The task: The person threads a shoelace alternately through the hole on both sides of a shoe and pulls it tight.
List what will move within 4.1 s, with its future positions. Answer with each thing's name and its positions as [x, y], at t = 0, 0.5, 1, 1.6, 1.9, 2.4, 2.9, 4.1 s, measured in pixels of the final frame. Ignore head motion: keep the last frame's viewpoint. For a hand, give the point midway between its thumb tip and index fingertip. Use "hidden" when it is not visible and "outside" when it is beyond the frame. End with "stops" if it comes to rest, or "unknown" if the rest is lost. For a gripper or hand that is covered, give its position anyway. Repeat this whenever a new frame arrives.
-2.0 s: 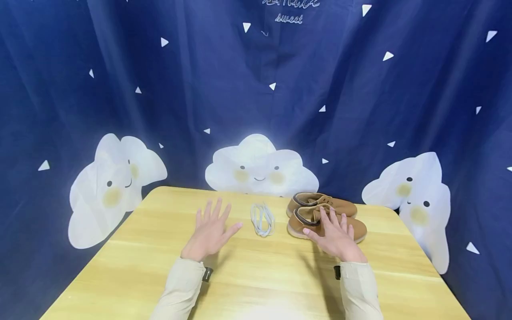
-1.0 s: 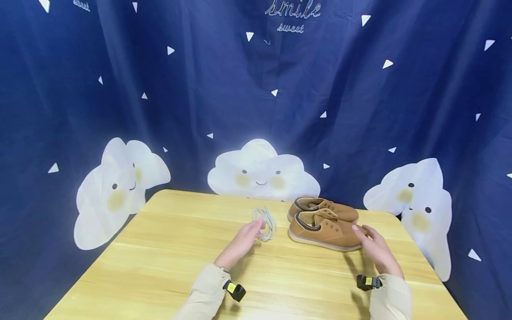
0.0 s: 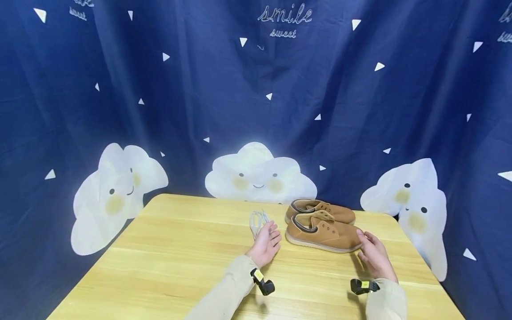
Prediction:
brown leather shoe: [322, 235] [323, 234] [322, 240] [315, 254] [303, 258] [278, 261] [263, 264] [256, 265]
left hand: [274, 225] [280, 224] [282, 235] [282, 257] [272, 261] [245, 264] [227, 268] [218, 263]
right hand: [364, 232] [364, 232] [365, 237] [355, 253] [340, 261] [314, 266] [299, 270] [296, 263]

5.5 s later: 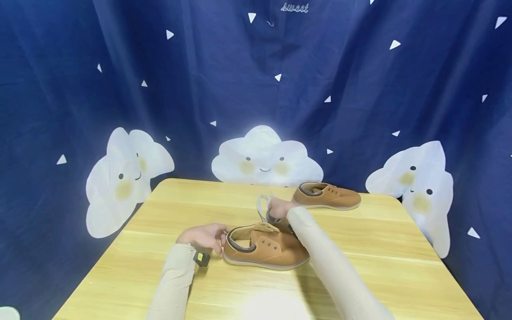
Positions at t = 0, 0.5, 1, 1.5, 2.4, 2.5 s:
flat light gray shoelace: [266, 210] [273, 209] [276, 198] [278, 184] [281, 152] [281, 151]
right hand: [273, 218] [274, 200] [279, 177] [284, 155] [298, 122] [300, 120]

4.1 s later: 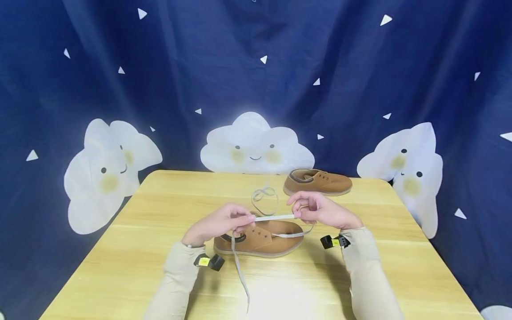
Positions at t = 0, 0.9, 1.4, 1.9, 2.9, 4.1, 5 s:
flat light gray shoelace: [264, 219] [275, 222] [279, 238] [283, 246] [278, 269] [280, 278] [282, 280]
left hand: [252, 225] [231, 223] [251, 231] [256, 235] [254, 239] [261, 223] [268, 227]
right hand: [292, 211] [319, 224] [286, 215] [268, 243] [274, 257] [274, 248] [268, 245]

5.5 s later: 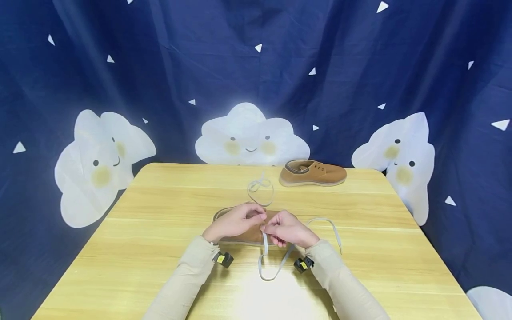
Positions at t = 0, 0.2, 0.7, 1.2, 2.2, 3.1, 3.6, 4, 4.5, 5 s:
flat light gray shoelace: [278, 270] [279, 269] [280, 269] [278, 260] [279, 260] [278, 260] [277, 260] [274, 258] [264, 248] [264, 234]
left hand: [264, 217] [265, 215] [266, 208] [259, 206] [259, 205] [259, 205] [260, 202] [257, 214] [254, 217] [254, 216]
right hand: [264, 236] [264, 233] [263, 220] [265, 207] [262, 218] [265, 211] [260, 203] [261, 196] [264, 188] [267, 182]

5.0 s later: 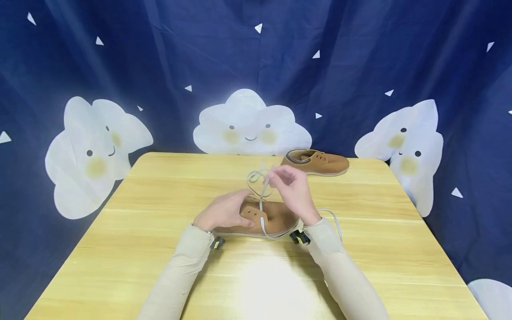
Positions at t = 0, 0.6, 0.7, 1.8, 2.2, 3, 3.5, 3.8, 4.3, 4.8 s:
right hand: [267, 175] [277, 172] [279, 171] [289, 173] [278, 182] [266, 199] [259, 209] [261, 211] [260, 214] [261, 217]

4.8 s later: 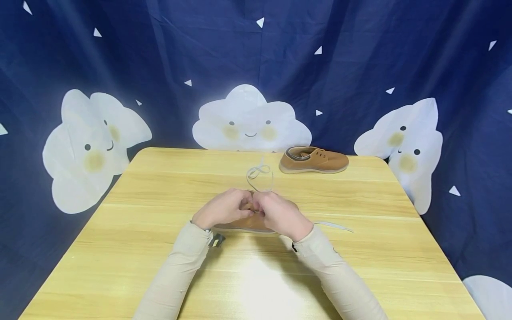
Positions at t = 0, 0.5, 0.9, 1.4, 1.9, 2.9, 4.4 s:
flat light gray shoelace: [266, 222] [314, 224] [315, 224] [314, 223] [266, 219] [262, 211] [260, 208]
left hand: [252, 213] [251, 213] [251, 214] [252, 211] [254, 206] [255, 179] [234, 181]
right hand: [262, 213] [259, 214] [258, 213] [253, 212] [260, 204] [284, 218] [283, 218]

